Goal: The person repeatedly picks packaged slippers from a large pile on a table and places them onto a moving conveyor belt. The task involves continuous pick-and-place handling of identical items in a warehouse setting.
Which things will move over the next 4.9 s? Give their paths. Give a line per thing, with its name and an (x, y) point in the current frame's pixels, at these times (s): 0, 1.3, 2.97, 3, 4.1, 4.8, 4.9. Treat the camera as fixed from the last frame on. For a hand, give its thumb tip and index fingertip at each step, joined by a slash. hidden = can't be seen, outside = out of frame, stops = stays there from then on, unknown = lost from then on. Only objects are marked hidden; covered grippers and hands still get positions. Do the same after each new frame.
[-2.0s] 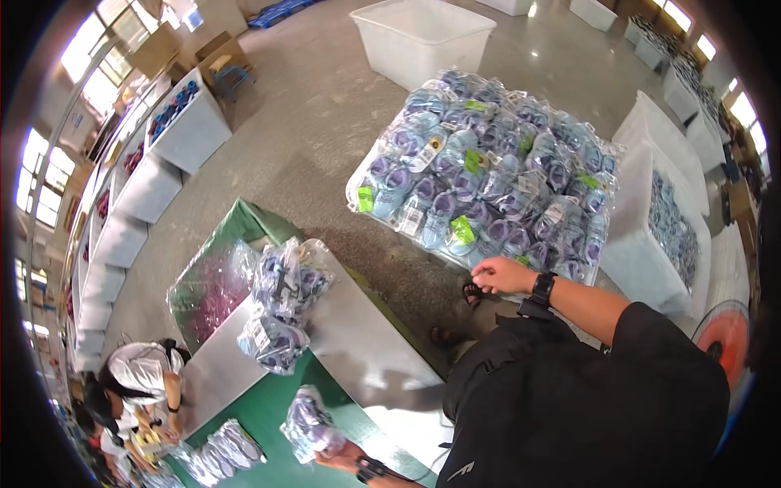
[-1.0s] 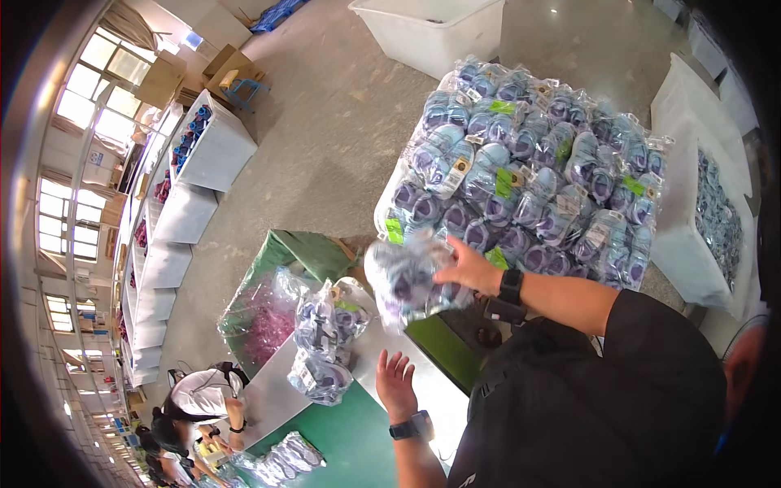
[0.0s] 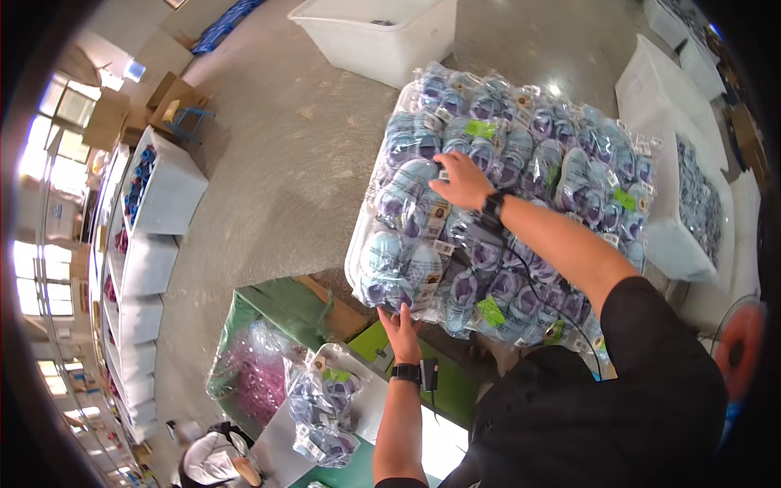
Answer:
bagged pair of blue and purple slippers: (400, 271) (398, 259) (394, 235) stops
bagged pair of blue and purple slippers: outside outside outside outside (358, 486) (456, 484) (460, 471)
left hand: (403, 307)/(380, 306) (385, 285)/(392, 289) (365, 482)/(362, 483) (359, 483)/(356, 485) (372, 478)/(373, 468) (430, 470)/(434, 455) (435, 462)/(439, 450)
right hand: (431, 185)/(438, 160) (418, 150)/(417, 132) (530, 309)/(521, 299) (531, 309)/(522, 299) (550, 343)/(542, 328) (463, 456)/(449, 429) (467, 449)/(450, 418)

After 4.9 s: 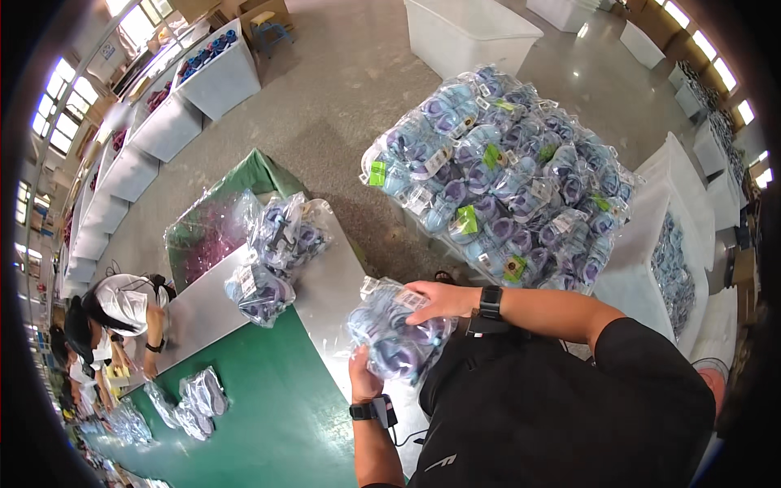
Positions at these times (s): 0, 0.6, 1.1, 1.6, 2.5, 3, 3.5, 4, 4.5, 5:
bagged pair of blue and purple slippers: (398, 329) (474, 191) (470, 192) (468, 190) (458, 192) stops
bagged pair of blue and purple slippers: (205, 392) (205, 392) (205, 392) (205, 392) (205, 392) (205, 392) (219, 381) (260, 395) (264, 384) (330, 345)
left hand: (362, 347)/(371, 337) (365, 359)/(367, 355) (361, 375)/(361, 371) (359, 385)/(360, 380) (328, 387)/(330, 383) (285, 376)/(281, 376) (243, 381)/(229, 388) (281, 388)/(280, 386) (272, 384)/(276, 383) (317, 376)/(326, 363)
right hand: (410, 319)/(401, 295) (473, 204)/(475, 210) (474, 213)/(477, 222) (471, 212)/(474, 224) (505, 233)/(513, 225) (538, 236)/(538, 233) (537, 240)/(537, 233) (517, 248)/(518, 240) (513, 248)/(509, 240) (449, 269)/(442, 262)

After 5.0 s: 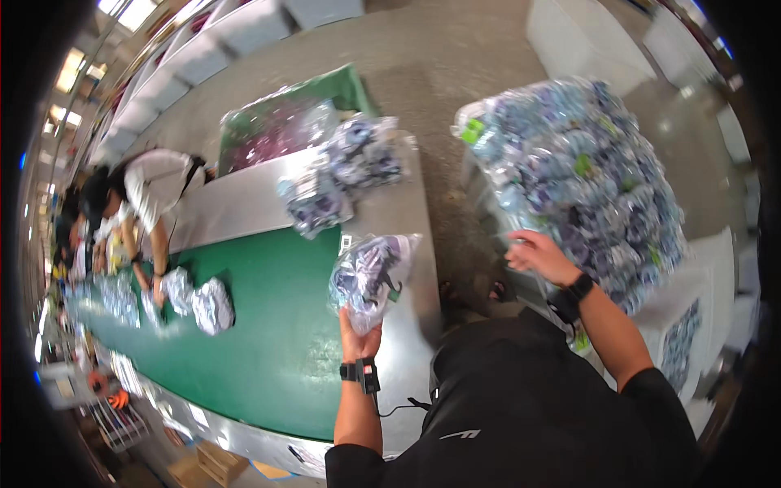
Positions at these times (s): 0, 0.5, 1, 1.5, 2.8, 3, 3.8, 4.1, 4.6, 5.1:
bagged pair of blue and purple slippers: (370, 278) (529, 271) (584, 241) (575, 235) (565, 236) stops
bagged pair of blue and purple slippers: (212, 306) (212, 306) (212, 306) (212, 306) (212, 306) (212, 306) (284, 309) (303, 298) (523, 287) (625, 299)
left hand: (340, 306)/(354, 296) (456, 288)/(451, 276) (422, 302)/(414, 291) (407, 308)/(399, 298) (305, 301)/(289, 297) (271, 302)/(251, 302) (272, 324)/(279, 310) (277, 318)/(291, 297) (501, 268)/(516, 278) (514, 307)/(509, 302)
right hand: (516, 247)/(509, 238) (538, 273)/(527, 264) (571, 263)/(573, 261) (571, 260)/(571, 263) (602, 277)/(599, 280) (605, 273)/(603, 275) (588, 258)/(585, 257) (561, 255)/(556, 251) (554, 293)/(545, 269) (622, 316)/(624, 295)

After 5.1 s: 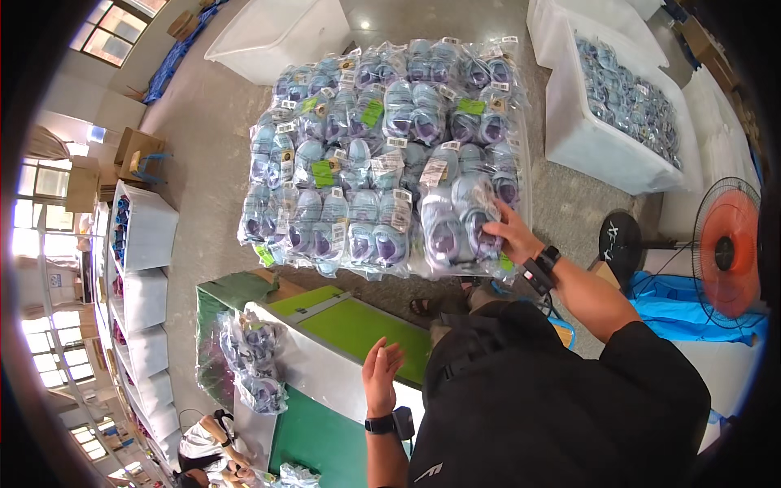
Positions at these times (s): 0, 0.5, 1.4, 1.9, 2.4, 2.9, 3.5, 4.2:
bagged pair of blue and purple slippers: (461, 223) (445, 227) stops
bagged pair of blue and purple slippers: (299, 476) (299, 476) (299, 476) (299, 476) (299, 476) (299, 476) (305, 460) (309, 432)
left hand: (380, 351)/(386, 340) (391, 378)/(391, 371) (400, 379)/(401, 376) (388, 387)/(389, 384) (374, 389)/(379, 388) (342, 410)/(339, 411) (312, 454)/(310, 465) (312, 446)/(310, 433)
right hand: (485, 230)/(477, 198) (457, 243)/(472, 204) (550, 249)/(550, 256) (550, 256)/(549, 260) (546, 251)/(550, 257) (542, 248)/(550, 250) (523, 247)/(528, 250) (500, 260)/(501, 252)

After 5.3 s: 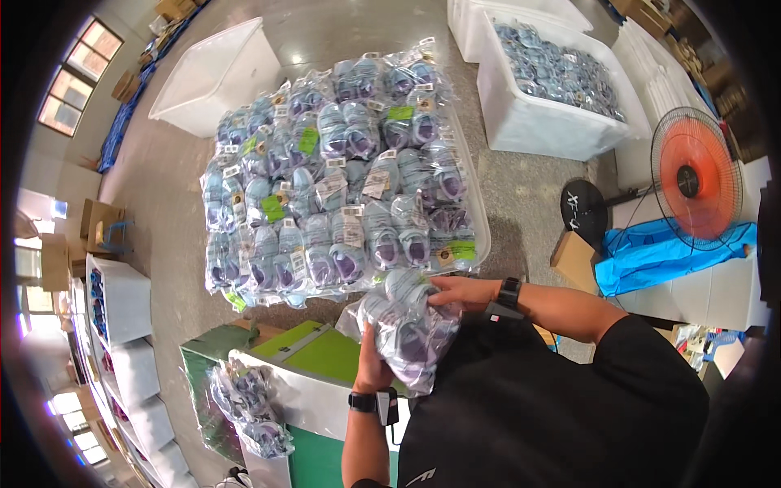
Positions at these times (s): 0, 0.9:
bagged pair of blue and purple slippers: (406, 327) (454, 224)
left hand: (367, 321)/(394, 306) (375, 371)/(377, 364)
right hand: (429, 296)/(413, 287) (469, 234)/(476, 220)

